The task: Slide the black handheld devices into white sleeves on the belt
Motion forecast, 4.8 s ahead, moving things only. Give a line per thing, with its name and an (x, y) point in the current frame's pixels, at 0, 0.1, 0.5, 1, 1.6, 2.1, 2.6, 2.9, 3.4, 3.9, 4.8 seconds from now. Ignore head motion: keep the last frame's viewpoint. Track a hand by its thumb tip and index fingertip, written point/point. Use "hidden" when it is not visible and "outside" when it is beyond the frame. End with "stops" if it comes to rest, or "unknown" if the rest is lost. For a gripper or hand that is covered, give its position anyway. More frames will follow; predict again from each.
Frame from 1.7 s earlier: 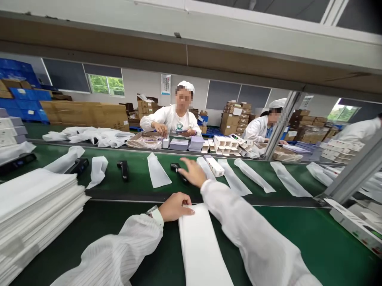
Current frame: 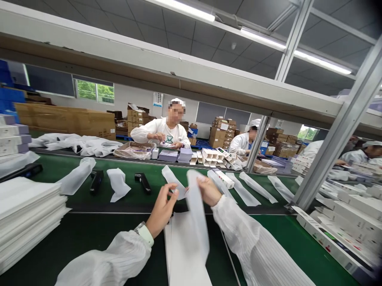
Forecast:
white sleeve: (197, 214) (207, 182) (243, 188) stops
black handheld device: (143, 182) (143, 182) (143, 182) (171, 177) (181, 195) hidden hidden hidden hidden hidden hidden
white sleeve: hidden (184, 247) (184, 247) (180, 242) (185, 256) (189, 237) (198, 189) (253, 189) stops
black handheld device: (96, 181) (96, 181) (96, 181) (96, 181) (96, 181) (96, 181) (96, 181) (96, 181) (189, 180) (213, 183) (223, 188)
white sleeve: hidden hidden hidden hidden hidden hidden (185, 254) (185, 254) (188, 257) (187, 249) (192, 232)
left hand: (176, 194)/(179, 190) (183, 209)/(181, 206) (182, 216)/(180, 220) (179, 217)/(176, 222) (181, 224)/(177, 228) (183, 195)/(180, 202) (178, 225)/(174, 226) (180, 221)/(179, 223) (180, 217)/(178, 221) (181, 216)/(172, 222) (186, 199)/(182, 204)
right hand: (197, 179)/(189, 180) (218, 163)/(213, 162) (186, 180)/(187, 171) (173, 179)/(175, 173) (184, 192)/(190, 174) (187, 193)/(184, 199) (197, 170)/(196, 171) (156, 196)/(156, 186) (183, 186)/(194, 169) (191, 183)/(201, 164) (194, 180)/(192, 175)

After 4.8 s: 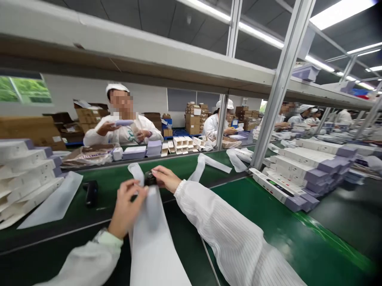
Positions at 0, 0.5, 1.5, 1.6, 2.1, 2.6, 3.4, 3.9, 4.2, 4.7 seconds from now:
white sleeve: (153, 226) (168, 188) (231, 162) stops
black handheld device: (91, 192) (91, 192) (137, 173) (140, 172) (184, 153) (126, 191) (134, 190) (143, 186) (156, 187) hidden
white sleeve: hidden (163, 261) (160, 252) (159, 252) (165, 250) (159, 253) (162, 255) (159, 248) (159, 239) (158, 232)
left hand: (151, 195)/(148, 201) (149, 197)/(150, 191) (153, 211)/(151, 220) (153, 211)/(153, 216) (152, 213)/(155, 210) (150, 216)/(149, 221) (154, 215)/(148, 220) (157, 212)/(149, 220) (157, 212)/(150, 218) (145, 188)/(144, 192)
right hand: (156, 175)/(156, 170) (176, 162)/(173, 164) unknown

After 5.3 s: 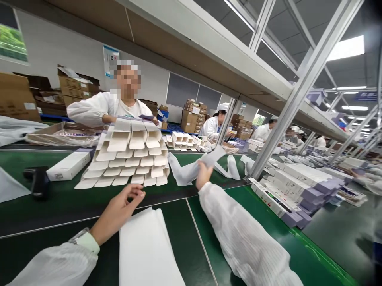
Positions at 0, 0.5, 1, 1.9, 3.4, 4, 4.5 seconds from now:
white sleeve: (200, 167) (203, 165) (213, 165) (246, 172) (246, 172) (246, 172) hidden
black handheld device: (38, 180) (38, 180) (38, 180) (38, 180) (141, 174) (155, 168) hidden
white sleeve: (146, 250) (146, 250) (146, 250) (146, 250) (141, 261) (142, 261) (141, 273)
left hand: (145, 193)/(144, 189) (149, 207)/(149, 207) (150, 206)/(148, 212) (143, 217)/(138, 220) (142, 209)/(131, 221) (143, 208)/(141, 213) (149, 175)/(148, 176)
right hand: (199, 162)/(207, 156) (201, 164)/(205, 160) (204, 165)/(203, 161) (206, 167)/(202, 165) (151, 178)/(152, 177) (153, 168)/(162, 154) (165, 186)/(154, 192)

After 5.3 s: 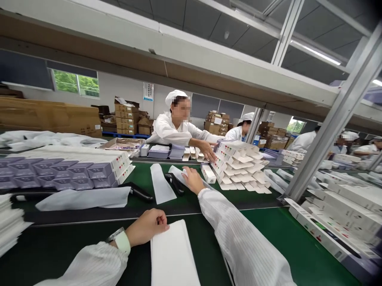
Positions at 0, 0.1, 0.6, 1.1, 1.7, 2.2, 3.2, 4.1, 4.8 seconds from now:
white sleeve: (179, 175) (212, 183) (212, 183) (212, 183) (212, 183) (212, 183) hidden hidden hidden
black handheld device: (175, 183) (172, 177) (189, 178) (182, 192) (188, 197) hidden hidden hidden hidden
white sleeve: (173, 256) (173, 256) (177, 266) (178, 266) (180, 269) (194, 262) (221, 181) (221, 181) hidden
black handheld device: (138, 191) (138, 191) (138, 191) (138, 191) (138, 191) (138, 191) (193, 186) (186, 184) (184, 193)
white sleeve: hidden hidden hidden hidden hidden hidden (174, 258) (179, 270) (189, 250)
left hand: (171, 225)/(165, 230) (172, 221)/(165, 229) (173, 221)/(172, 223) (177, 221)/(168, 226) (189, 222)/(175, 226) (187, 203)/(173, 215) (172, 225)/(167, 221) (181, 219)/(171, 224) (184, 203)/(176, 212)
right hand: (183, 175)/(184, 169) (174, 181)/(176, 175) (190, 177)/(197, 163) (183, 186)/(186, 173) (190, 183)/(189, 183) (191, 231)/(181, 245) (196, 188)/(197, 184) (198, 171)/(200, 161) (191, 210)/(183, 188)

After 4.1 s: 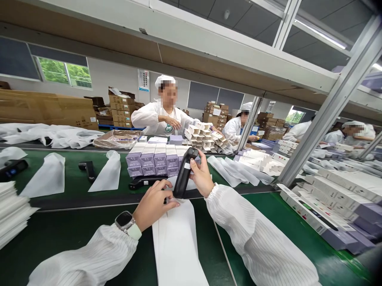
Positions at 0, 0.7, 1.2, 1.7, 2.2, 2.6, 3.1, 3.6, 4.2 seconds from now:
white sleeve: (178, 245) (187, 227) (231, 178) hidden hidden hidden hidden hidden hidden
black handheld device: (145, 184) (145, 184) (145, 184) (145, 184) (174, 181) (190, 179) (191, 173) (184, 177) hidden
white sleeve: hidden hidden (180, 227) (180, 227) (180, 227) (180, 227) (174, 244) (173, 242) (174, 190)
stack of purple and white boxes: (158, 160) (158, 160) (158, 160) (188, 158) (203, 161) stops
left hand: (179, 203)/(171, 207) (182, 188)/(175, 197) (182, 194)/(180, 189) (171, 211)/(166, 210) (178, 203)/(177, 201) (173, 209)/(169, 211) (177, 210)/(172, 210) (179, 204)/(173, 208) (161, 176)/(165, 175)
right hand: (195, 159)/(197, 150) (188, 194)/(181, 175) (238, 157)/(230, 159) (212, 164)/(208, 158) (178, 182)/(173, 180) (191, 185)/(188, 180) (199, 163)/(198, 155) (196, 161)/(194, 158) (180, 163)/(177, 170)

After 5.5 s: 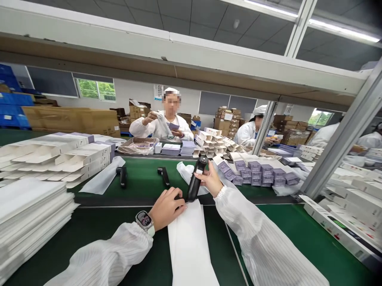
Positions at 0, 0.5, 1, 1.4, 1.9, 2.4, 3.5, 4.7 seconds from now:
black handheld device: (196, 178) (184, 192) hidden hidden hidden hidden hidden hidden
white sleeve: (190, 245) (168, 240) (198, 181) (219, 174) (219, 174) (219, 174) hidden hidden
black handheld device: (164, 176) (164, 176) (164, 176) (185, 173) (203, 173) (200, 177) hidden hidden
white sleeve: hidden hidden (187, 242) (187, 242) (190, 241) (189, 242) (218, 174) (236, 179)
black handheld device: (122, 176) (122, 176) (122, 176) (122, 176) (122, 176) (122, 176) (122, 176) (212, 175)
white sleeve: hidden hidden hidden hidden hidden hidden (190, 241) (190, 249)
left hand: (185, 207)/(183, 210) (183, 190)/(181, 196) (190, 205)/(187, 209) (185, 215)/(182, 215) (184, 206)/(184, 207) (187, 207)/(182, 211) (193, 199)/(193, 193) (190, 208)/(187, 211)
right hand: (194, 176)/(201, 162) (189, 195)/(184, 191) (204, 158)/(202, 160) (183, 181)/(184, 175) (196, 177)/(205, 159) (193, 178)/(202, 162) (220, 154)/(216, 156) (206, 170)/(216, 158)

